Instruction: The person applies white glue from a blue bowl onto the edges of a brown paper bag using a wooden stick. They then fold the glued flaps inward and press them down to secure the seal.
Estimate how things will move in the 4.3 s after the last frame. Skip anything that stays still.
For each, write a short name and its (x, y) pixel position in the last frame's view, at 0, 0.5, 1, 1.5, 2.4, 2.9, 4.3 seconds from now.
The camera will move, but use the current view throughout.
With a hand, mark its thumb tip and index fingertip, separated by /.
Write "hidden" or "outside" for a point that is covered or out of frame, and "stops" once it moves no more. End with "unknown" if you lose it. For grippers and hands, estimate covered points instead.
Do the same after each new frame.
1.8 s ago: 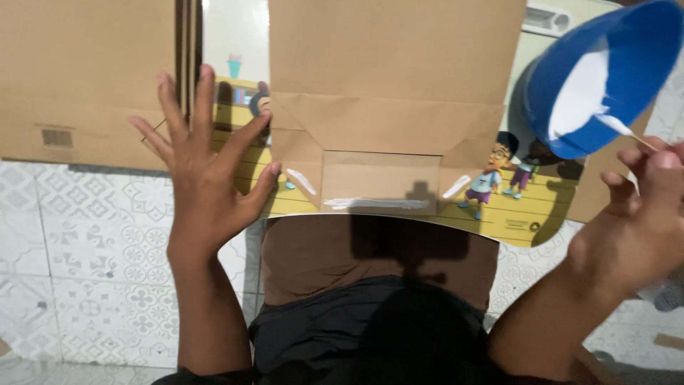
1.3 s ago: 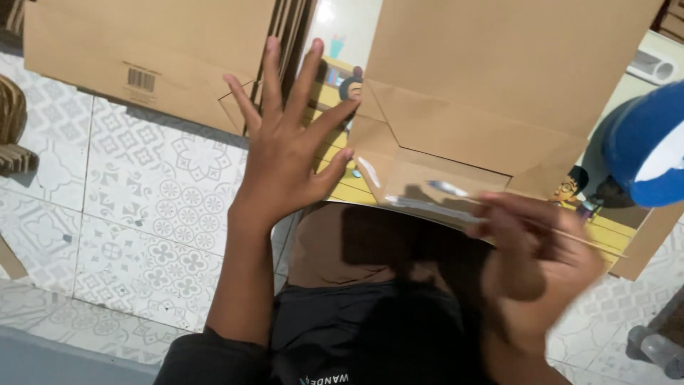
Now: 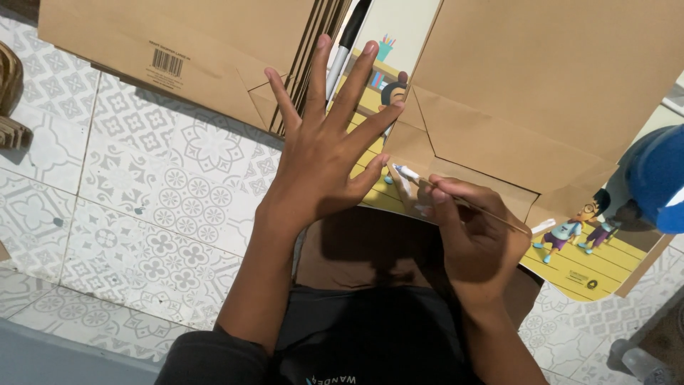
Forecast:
wooden glue stick: (463, 201) (471, 209) (475, 220) (537, 249) outside outside outside
brown paper bag: (524, 118) (523, 119) (526, 121) (525, 119) (515, 121) (520, 124) (540, 104)
left hand: (385, 155)/(400, 110) (385, 153)/(401, 109) (383, 154)/(402, 109) (381, 150)/(404, 103) (377, 150)/(408, 96) (377, 155)/(417, 98) (409, 203)/(434, 92)
right hand: (435, 194)/(444, 186) (442, 203)/(451, 192) (443, 213)/(448, 204) (507, 233)/(514, 227) (682, 222)/outside outside (536, 231)/(540, 217)

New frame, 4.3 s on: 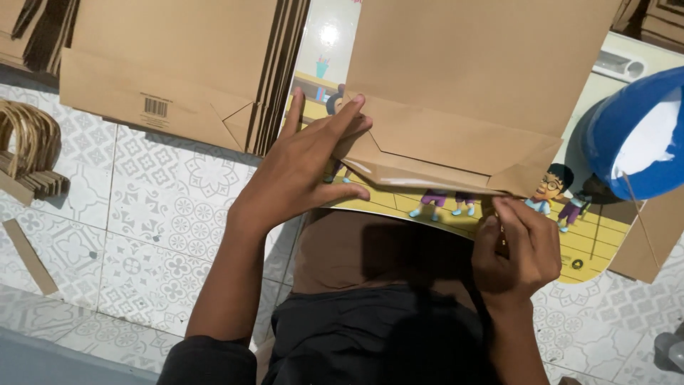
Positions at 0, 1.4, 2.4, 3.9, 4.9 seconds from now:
brown paper bag: (465, 94) (468, 88) (466, 91) (459, 98) (446, 94)
left hand: (366, 202)/(357, 98) (385, 182)/(378, 123) (371, 190)/(355, 128) (412, 183)/(410, 127) (449, 191)/(454, 136)
right hand: (500, 217)/(497, 201) (385, 197)/(394, 146) (387, 198)/(408, 145) (407, 199)/(464, 150) (435, 224)/(486, 178)

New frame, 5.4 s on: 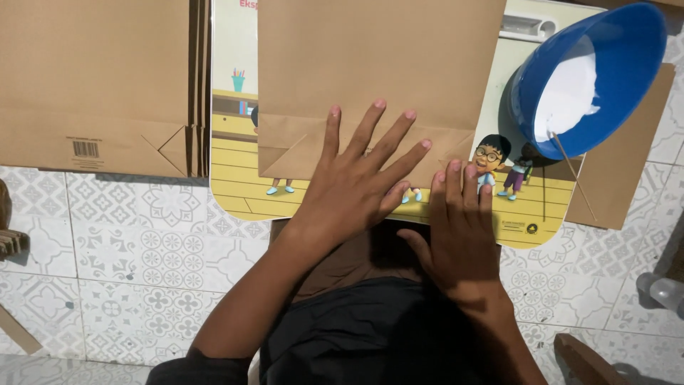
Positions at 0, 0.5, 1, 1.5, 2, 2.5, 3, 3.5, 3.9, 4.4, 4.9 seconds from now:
left hand: (407, 186)/(427, 139) (406, 185)/(431, 139) (409, 185)/(429, 139) (416, 197)/(429, 140) (407, 187)/(426, 138) (422, 197)/(435, 144) (431, 208)/(438, 147) (418, 205)/(423, 142) (373, 206)/(353, 137) (350, 210)/(317, 143) (322, 205)/(290, 140)
right hand: (397, 228)/(439, 173) (409, 234)/(450, 185) (372, 228)/(424, 162) (391, 193)/(458, 135) (382, 235)/(425, 172) (396, 241)/(440, 182) (405, 240)/(448, 189) (383, 233)/(425, 179) (360, 230)/(399, 157) (314, 233)/(342, 160) (292, 230)/(312, 157)

